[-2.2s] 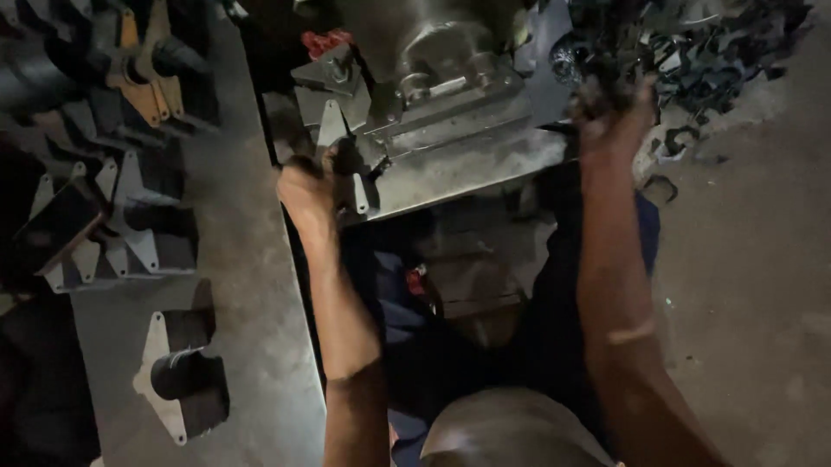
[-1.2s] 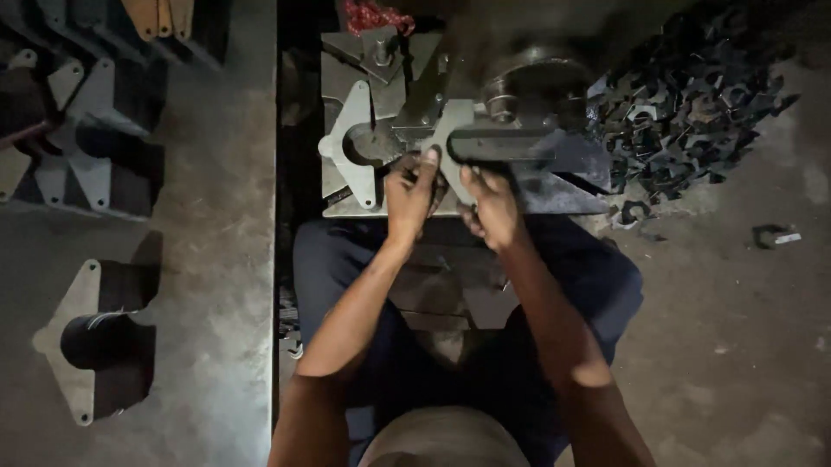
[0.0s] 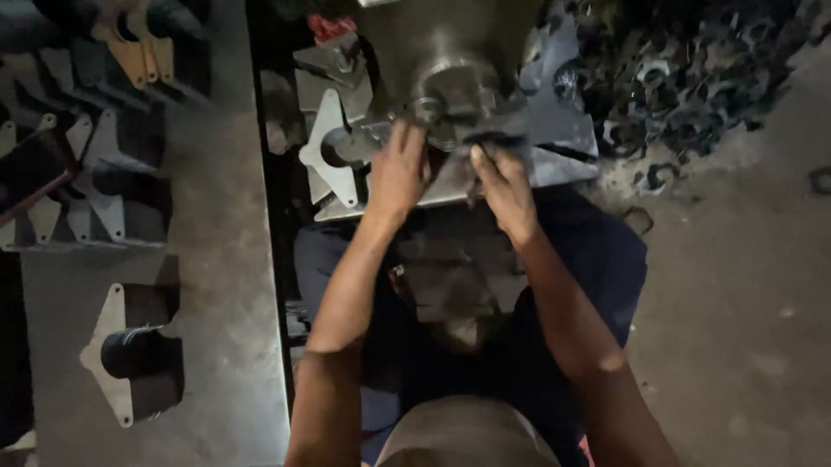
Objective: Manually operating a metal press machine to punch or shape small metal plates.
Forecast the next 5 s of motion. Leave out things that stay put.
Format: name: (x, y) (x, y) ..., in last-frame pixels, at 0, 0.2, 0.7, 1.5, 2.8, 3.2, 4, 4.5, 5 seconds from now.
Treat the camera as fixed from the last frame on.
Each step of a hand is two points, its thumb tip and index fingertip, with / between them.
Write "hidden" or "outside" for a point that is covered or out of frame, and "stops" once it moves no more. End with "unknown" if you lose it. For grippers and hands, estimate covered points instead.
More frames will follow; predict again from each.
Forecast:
grey notched metal plate: (448, 137) (419, 151) (474, 118) (472, 124) hidden hidden hidden hidden hidden
grey notched metal plate: (317, 153) (317, 153) (317, 153) (317, 153) (410, 144) (410, 147) (429, 158) (475, 124) (482, 113)
left hand: (426, 152)/(418, 124) (404, 140)/(401, 139) (438, 181)/(439, 172) (314, 154)/(298, 174) (404, 160)/(405, 165) (398, 169)/(392, 162) (423, 168)/(428, 163) (367, 171)/(364, 167) (310, 153)/(290, 172)
right hand: (477, 152)/(464, 167) (486, 139)/(464, 130) (480, 163)/(465, 134) (466, 149)/(479, 111) (439, 168)/(430, 183) (437, 166)/(430, 179) (461, 191)/(451, 193) (462, 167)/(452, 154) (462, 155)/(452, 134)

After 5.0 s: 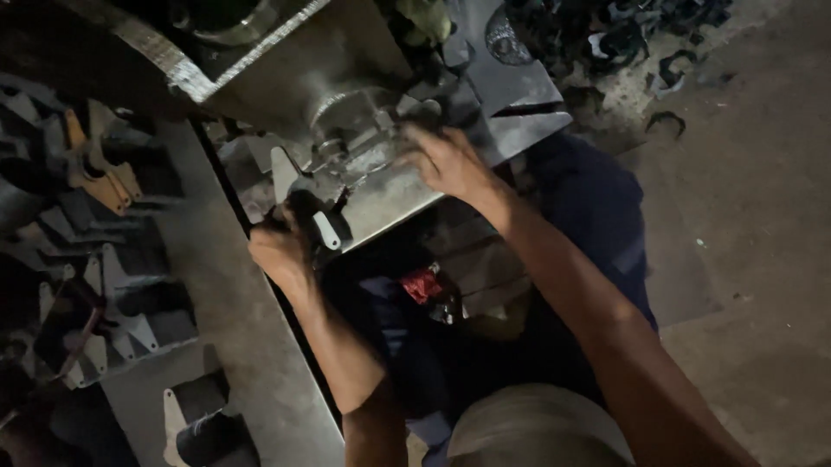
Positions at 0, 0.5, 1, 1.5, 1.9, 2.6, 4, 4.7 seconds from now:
grey notched metal plate: (291, 195) (338, 208) (377, 172) (379, 162) (372, 170) (380, 195) (409, 141) (425, 140)
left hand: (288, 207)/(279, 229) (319, 217)/(327, 219) (355, 165)/(362, 185) (380, 193)/(379, 208) (375, 201)/(359, 195) (376, 193)/(372, 170) (402, 211)/(401, 197) (283, 228)/(261, 241)
right hand: (415, 159)/(396, 144) (432, 135)/(419, 107) (422, 173)/(417, 185) (405, 180)/(410, 195) (396, 174)/(401, 190) (425, 215)/(413, 223) (414, 180)/(401, 181) (412, 174)/(408, 153)

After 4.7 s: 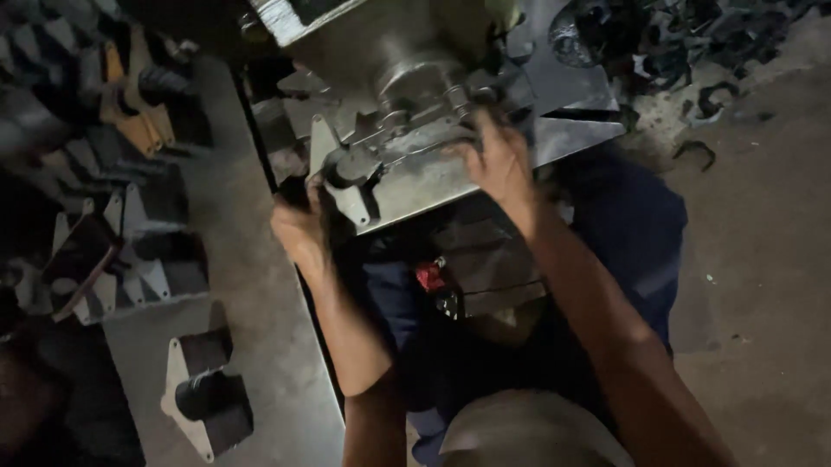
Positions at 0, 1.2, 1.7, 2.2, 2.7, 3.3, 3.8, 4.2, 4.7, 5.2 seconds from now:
grey notched metal plate: (321, 171) (405, 145) (397, 147) (441, 137) (431, 138) (461, 101) (461, 114) hidden hidden hidden
grey notched metal plate: hidden (319, 173) (319, 173) (319, 173) (319, 173) (319, 173) (319, 173) (366, 190) (414, 152) (404, 143)
left hand: (313, 179)/(287, 190) (404, 125)/(405, 148) (403, 164)/(406, 172) (427, 150)/(414, 130) (438, 165)/(442, 153) (339, 177)/(327, 170) (316, 176)/(304, 188) (358, 193)/(342, 188) (407, 133)/(407, 152) (409, 168)/(410, 173)
right hand: (460, 143)/(460, 119) (442, 152)/(440, 173) (438, 152)/(441, 174) (476, 129)/(470, 145) (453, 179)/(440, 179) (455, 149)/(440, 137) (453, 130)/(467, 87) (553, 81)/(553, 68) (442, 169)/(437, 177) (437, 160)/(437, 175)

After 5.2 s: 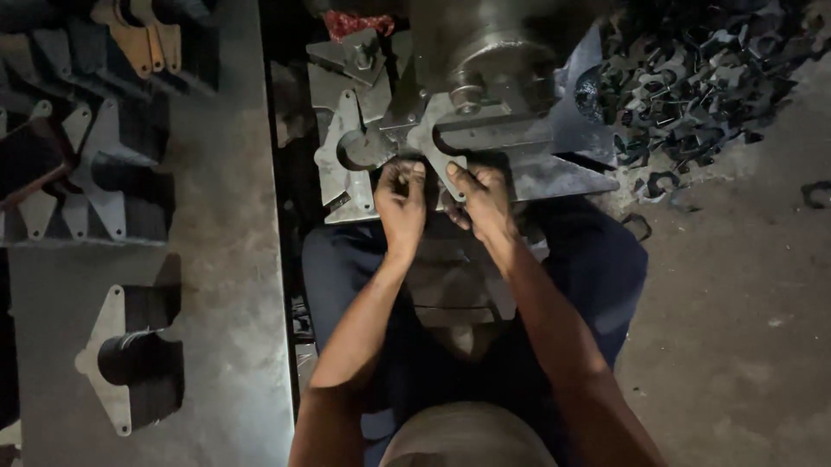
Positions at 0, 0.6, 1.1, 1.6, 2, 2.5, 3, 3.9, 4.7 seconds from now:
grey notched metal plate: (426, 140) (468, 136) (459, 152) (490, 129) (493, 128) (484, 120) hidden hidden hidden
grey notched metal plate: (331, 156) (331, 156) (331, 156) (331, 156) (331, 156) (341, 179) (431, 151) (422, 149) (455, 145)
left hand: (422, 165)/(420, 171) (438, 151)/(435, 132) (439, 164)/(449, 149) (372, 166)/(370, 153) (329, 148)/(307, 154) (334, 162)/(323, 166) (427, 133)/(422, 149) (418, 176)/(409, 168) (446, 172)/(453, 170)
right hand: (452, 165)/(446, 180) (503, 147)/(484, 160) (469, 186)/(462, 186) (473, 168)/(466, 152) (471, 157)/(470, 135) (506, 142)/(500, 127) (491, 156)/(474, 172) (461, 159)/(451, 175) (476, 182)/(463, 180)

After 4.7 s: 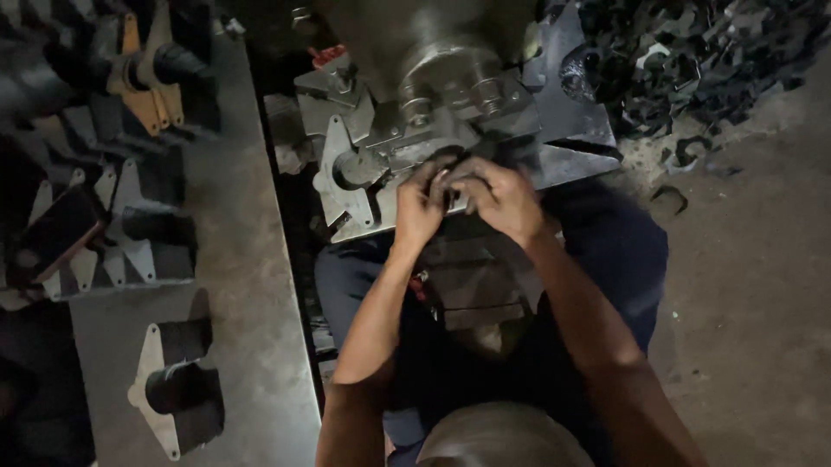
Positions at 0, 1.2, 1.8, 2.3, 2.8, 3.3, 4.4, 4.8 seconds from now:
grey notched metal plate: (444, 143) (499, 105) hidden hidden hidden hidden hidden hidden
grey notched metal plate: (328, 178) (338, 179) (408, 156) (407, 151) (402, 158) (421, 162) (504, 114) (502, 113)
left hand: (441, 171)/(449, 167) (332, 178)/(311, 176) (419, 145)/(417, 158) (417, 148)/(419, 158) (420, 182)/(404, 166) (409, 155)/(407, 152) (330, 170)/(302, 174) (325, 182)/(308, 200)
right hand: (469, 176)/(456, 177) (486, 130)/(500, 106) (534, 122)/(513, 140) (452, 159)/(449, 176) (455, 151)/(450, 169) (486, 144)/(466, 137) (474, 156)/(467, 143) (478, 130)/(485, 107)

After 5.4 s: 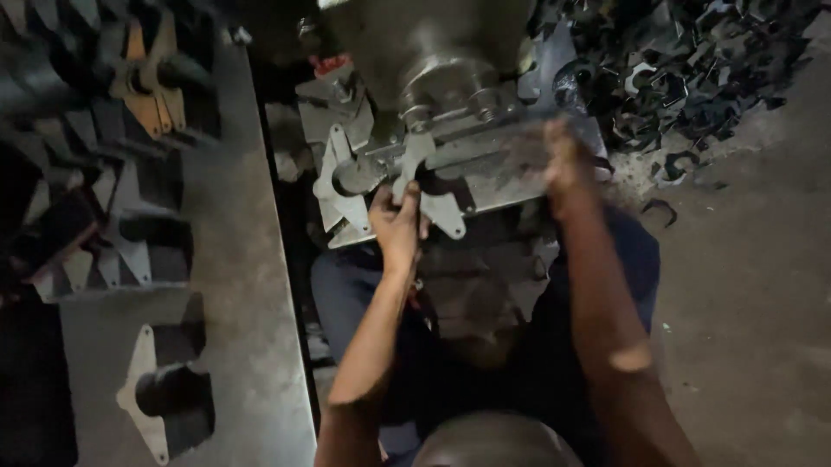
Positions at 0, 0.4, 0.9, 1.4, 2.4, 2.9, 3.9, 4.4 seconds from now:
grey notched metal plate: (415, 180) (420, 153) (416, 163) (446, 166) (474, 143) (475, 138) hidden hidden
grey notched metal plate: (328, 183) (328, 183) (328, 183) (328, 183) (328, 183) (328, 183) (424, 185) (428, 162)
left hand: (410, 183)/(402, 194) (417, 150)/(414, 163) (408, 182)/(410, 197) (419, 189)/(409, 180) (432, 197)/(439, 185) (330, 186)/(293, 186) (421, 183)/(412, 193) (424, 149)/(423, 168)
right hand: (571, 123)/(544, 131) (451, 175)/(445, 190) (448, 178)/(443, 193) (470, 158)/(450, 175) (473, 177)/(457, 161) (470, 176)/(458, 163) (620, 110)/(599, 105) (455, 172)/(450, 184)

